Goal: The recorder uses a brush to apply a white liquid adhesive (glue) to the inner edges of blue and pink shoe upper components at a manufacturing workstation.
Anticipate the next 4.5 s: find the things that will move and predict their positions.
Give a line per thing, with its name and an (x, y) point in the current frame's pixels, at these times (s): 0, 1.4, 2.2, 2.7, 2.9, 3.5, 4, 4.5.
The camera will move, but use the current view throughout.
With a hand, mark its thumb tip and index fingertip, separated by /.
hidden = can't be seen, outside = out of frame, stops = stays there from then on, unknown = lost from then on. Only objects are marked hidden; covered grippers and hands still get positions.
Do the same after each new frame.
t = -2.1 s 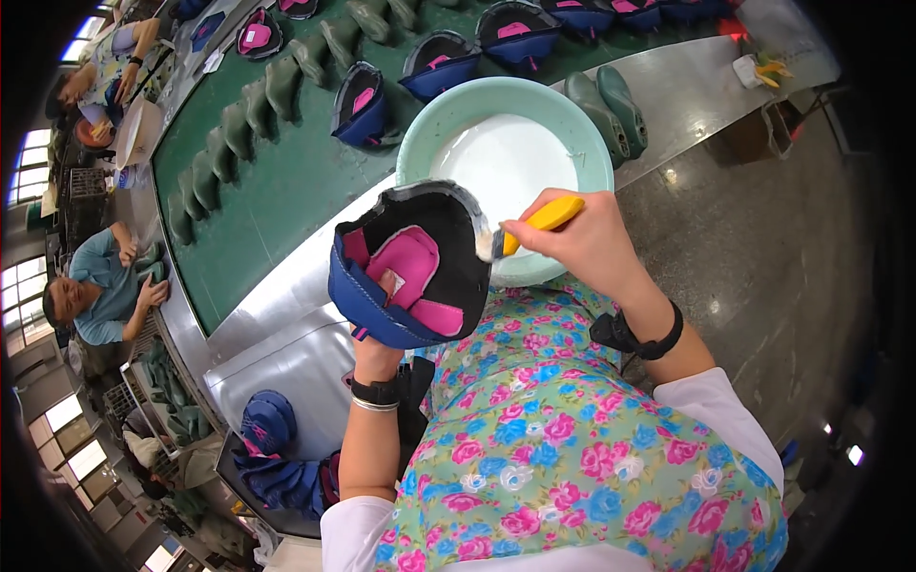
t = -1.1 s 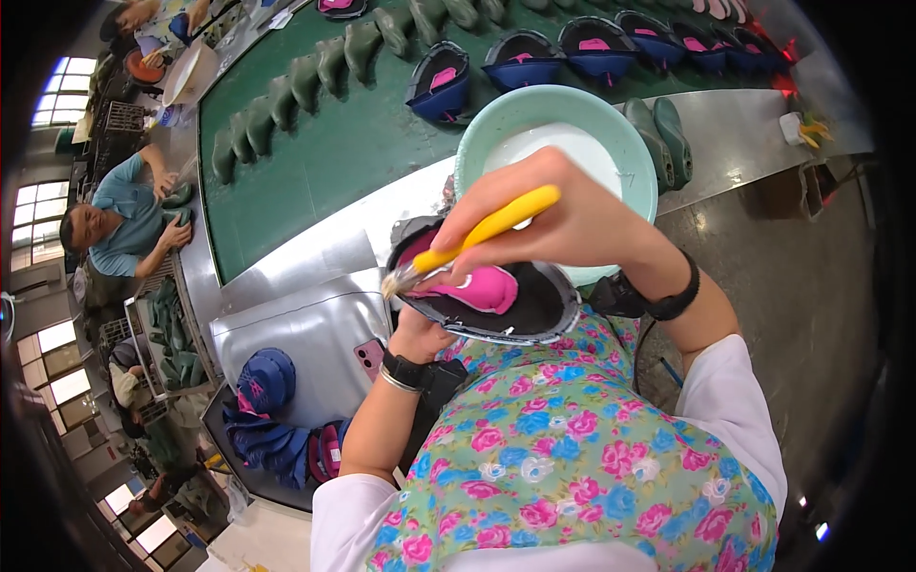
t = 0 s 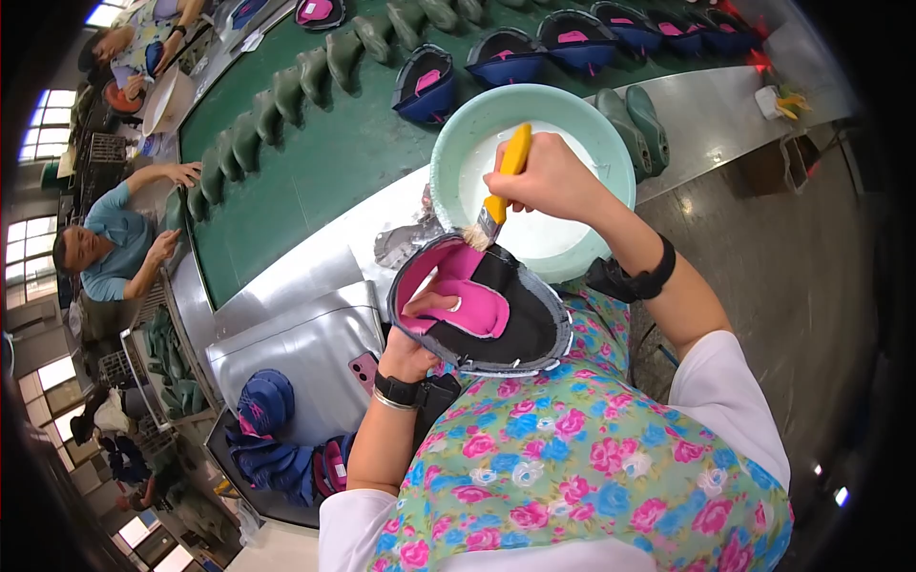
yellow-handled glue brush: (499, 186) (549, 189) (454, 212) (418, 301) (414, 329) (546, 198) (494, 217) (522, 234)
blue and pink shoe upper: (479, 307) (384, 111) stops
blue and pink shoe upper: hidden (255, 409) (226, 390) (318, 281) (341, 293) (451, 363) (451, 289) (423, 265)
left hand: (447, 314)/(447, 286) (305, 237)/(294, 236) (225, 402)/(230, 393) (326, 332)/(326, 300) (387, 340)/(347, 297) (428, 383)/(419, 343) (424, 320)/(422, 290) (399, 306)/(386, 270)
right hand: (495, 186)/(506, 191) (529, 130)/(540, 159) (417, 191)/(431, 213) (399, 336)/(366, 322) (414, 361)/(372, 331) (542, 201)/(546, 194) (507, 224)/(500, 202) (511, 228)/(524, 232)

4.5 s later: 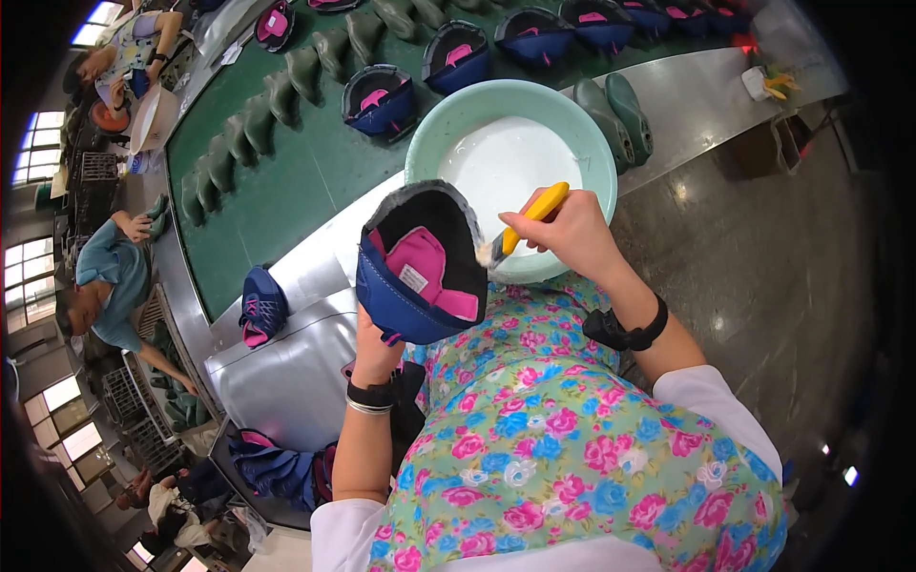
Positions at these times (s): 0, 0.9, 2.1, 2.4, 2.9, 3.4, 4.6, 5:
yellow-handled glue brush: (524, 225) (388, 286) (469, 206) (427, 210) (366, 298) (465, 243) (475, 240) (454, 296)
blue and pink shoe upper: (422, 262) (428, 316) (328, 147) stops
blue and pink shoe upper: (262, 306) (262, 306) (249, 315) (251, 303) (291, 258) (410, 361) (389, 297) (363, 283)
left hand: (400, 306)/(384, 269) (381, 293)/(411, 282) (280, 290)/(242, 283) (269, 313)/(243, 309) (297, 317)/(296, 279) (398, 389)/(369, 341) (373, 328)/(362, 305) (349, 322)/(340, 300)
right hand: (512, 219)/(525, 222) (405, 299)/(382, 286) (448, 164)/(455, 187) (396, 178)/(408, 203) (347, 320)/(308, 294) (442, 237)/(442, 223) (467, 235)/(480, 235) (442, 296)/(457, 291)

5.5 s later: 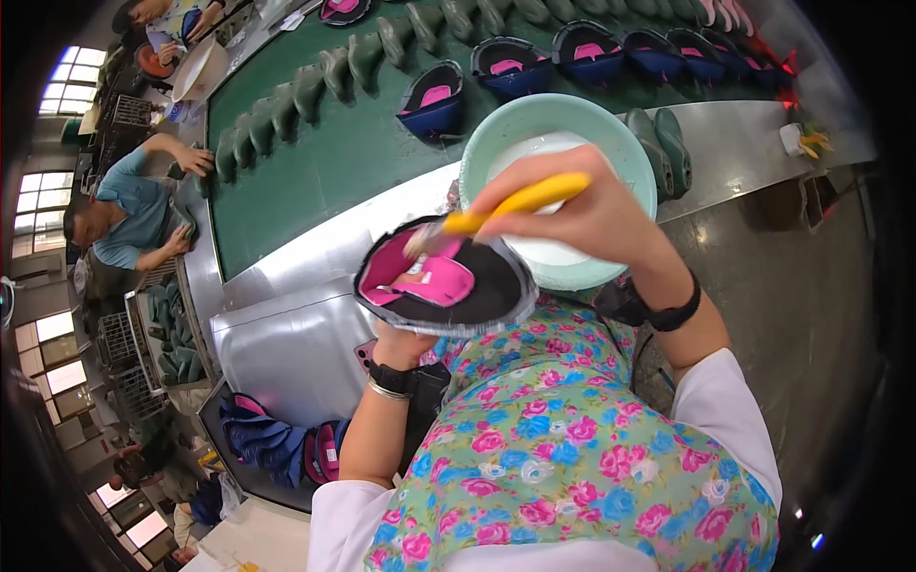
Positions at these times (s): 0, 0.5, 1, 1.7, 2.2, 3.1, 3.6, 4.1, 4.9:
yellow-handled glue brush: (497, 213) (548, 206) (567, 182) (527, 176) (495, 210) (461, 213) (485, 200) (446, 215) (353, 308)
blue and pink shoe upper: (445, 279) (480, 299) (388, 139) (435, 97) stops
blue and pink shoe upper: hidden hidden hidden hidden hidden hidden (261, 421) (280, 326) (300, 319)
stack of blue and pink shoe uppers: (263, 438) (263, 438) (263, 438) (263, 438) (243, 436) (249, 424) (236, 417) (261, 359) (242, 294)
left hand: (414, 274)/(431, 253) (422, 279)/(441, 272) (378, 165)/(359, 155) (256, 473)/(232, 464) (260, 451)/(245, 420) (280, 410)/(275, 403) (232, 419)/(233, 406) (246, 336)/(244, 324) (280, 331)/(261, 314)
right hand: (499, 229)/(491, 211) (544, 192)/(557, 199) (567, 159)/(574, 168) (498, 121)/(517, 153) (450, 154)/(481, 187) (420, 169)/(449, 200) (447, 156)/(473, 187) (412, 214)/(428, 228) (345, 326)/(337, 322)

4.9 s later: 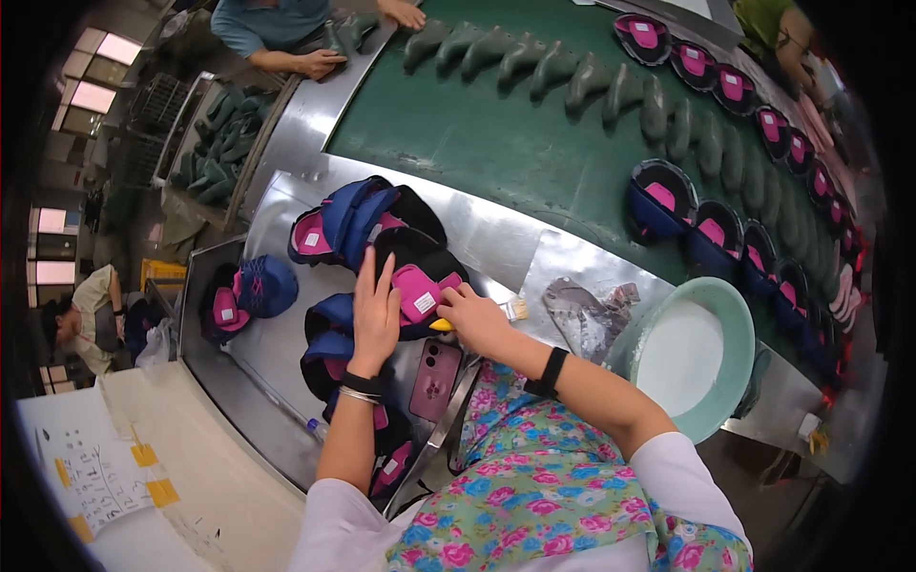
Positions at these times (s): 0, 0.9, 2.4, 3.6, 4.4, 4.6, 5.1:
yellow-handled glue brush: (475, 317) (721, 400) (698, 446) (700, 410) (703, 390) (685, 379) (588, 389)
blue and pink shoe upper: (419, 289) (560, 460) (618, 348) (594, 401) (628, 185) stops
blue and pink shoe upper: hidden (417, 294) (417, 294) (417, 294) (417, 294) (381, 280) (550, 323)
left hand: (394, 287)/(387, 254) (551, 459)/(568, 412) (594, 369)/(603, 318) (588, 372)/(591, 384) (448, 243)/(439, 218) (371, 282)/(347, 245) (491, 290)/(499, 247)
right hand: (455, 327)/(447, 316) (736, 385)/(724, 386) (703, 438)/(696, 443) (705, 402)/(702, 405) (725, 362)/(708, 374) (691, 350)/(674, 363) (555, 391)/(553, 369)

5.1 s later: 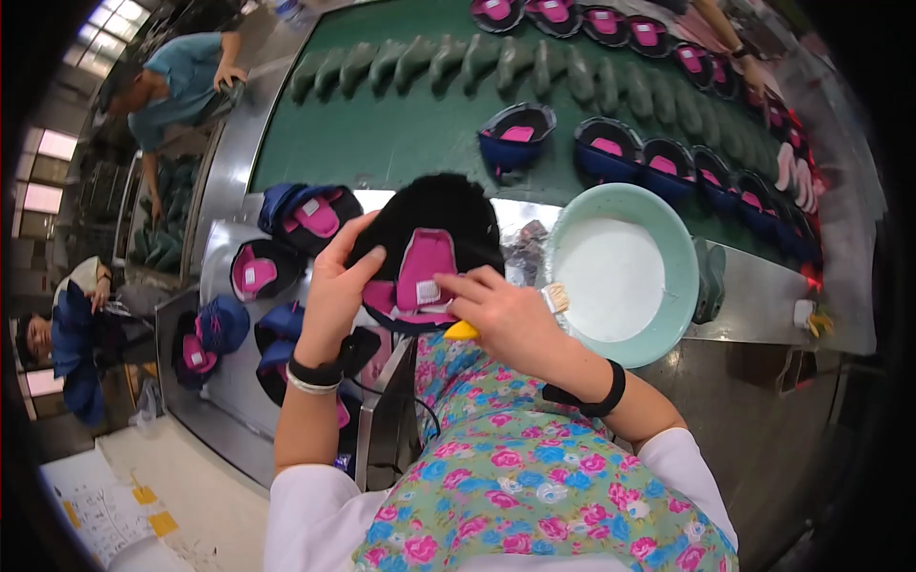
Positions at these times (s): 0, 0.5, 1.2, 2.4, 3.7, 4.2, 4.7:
yellow-handled glue brush: (501, 315) (533, 357) (634, 295) (618, 338) (618, 298) (546, 347) (552, 297)
blue and pink shoe upper: (426, 255) (478, 280) (479, 328) (531, 258) (471, 304) (449, 268) (438, 209)
left hand: (376, 247)/(375, 211) (435, 356)/(430, 252) (444, 316)/(444, 285) (494, 250)/(494, 230) (426, 290)/(439, 267) (406, 270)/(407, 235) (401, 220)/(393, 186)
right hand: (470, 326)/(454, 302) (505, 373)/(483, 330) (629, 291)/(631, 292) (618, 329)/(618, 332) (617, 281)/(617, 295) (541, 336)/(549, 343) (553, 286)/(559, 292)

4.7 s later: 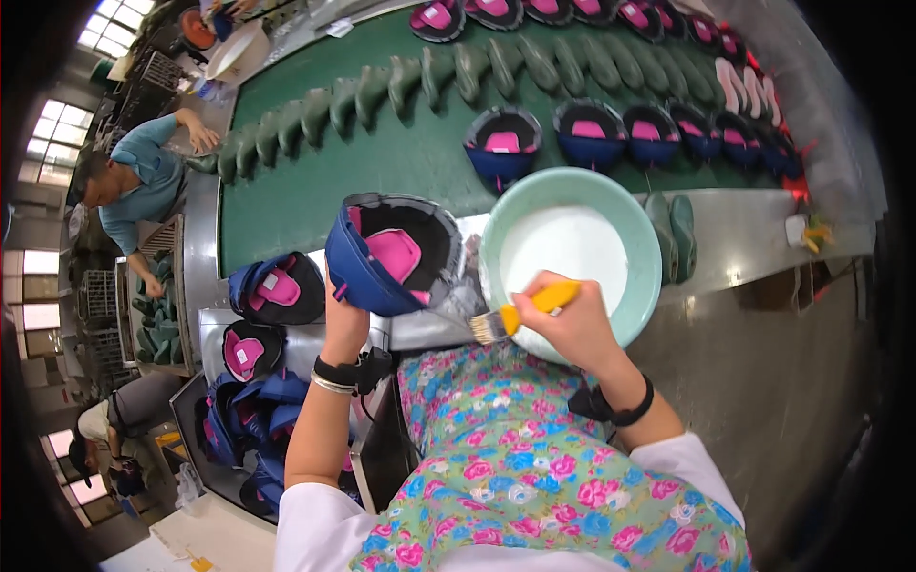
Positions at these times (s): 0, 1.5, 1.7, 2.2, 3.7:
yellow-handled glue brush: (524, 310) (424, 320) (450, 340) (567, 323) (541, 350)
blue and pink shoe upper: (394, 253) (446, 163) stops
blue and pink shoe upper: (281, 287) (388, 255) (418, 272) (431, 397) (451, 307)
left hand: (364, 271)/(348, 241) (340, 274)/(329, 267) (342, 301)/(353, 266) (402, 396)/(394, 354) (426, 335)/(400, 279)
right hand: (521, 299)/(530, 302) (409, 321)/(400, 290) (432, 352)/(420, 316) (543, 309)/(537, 298) (540, 342)/(544, 342)

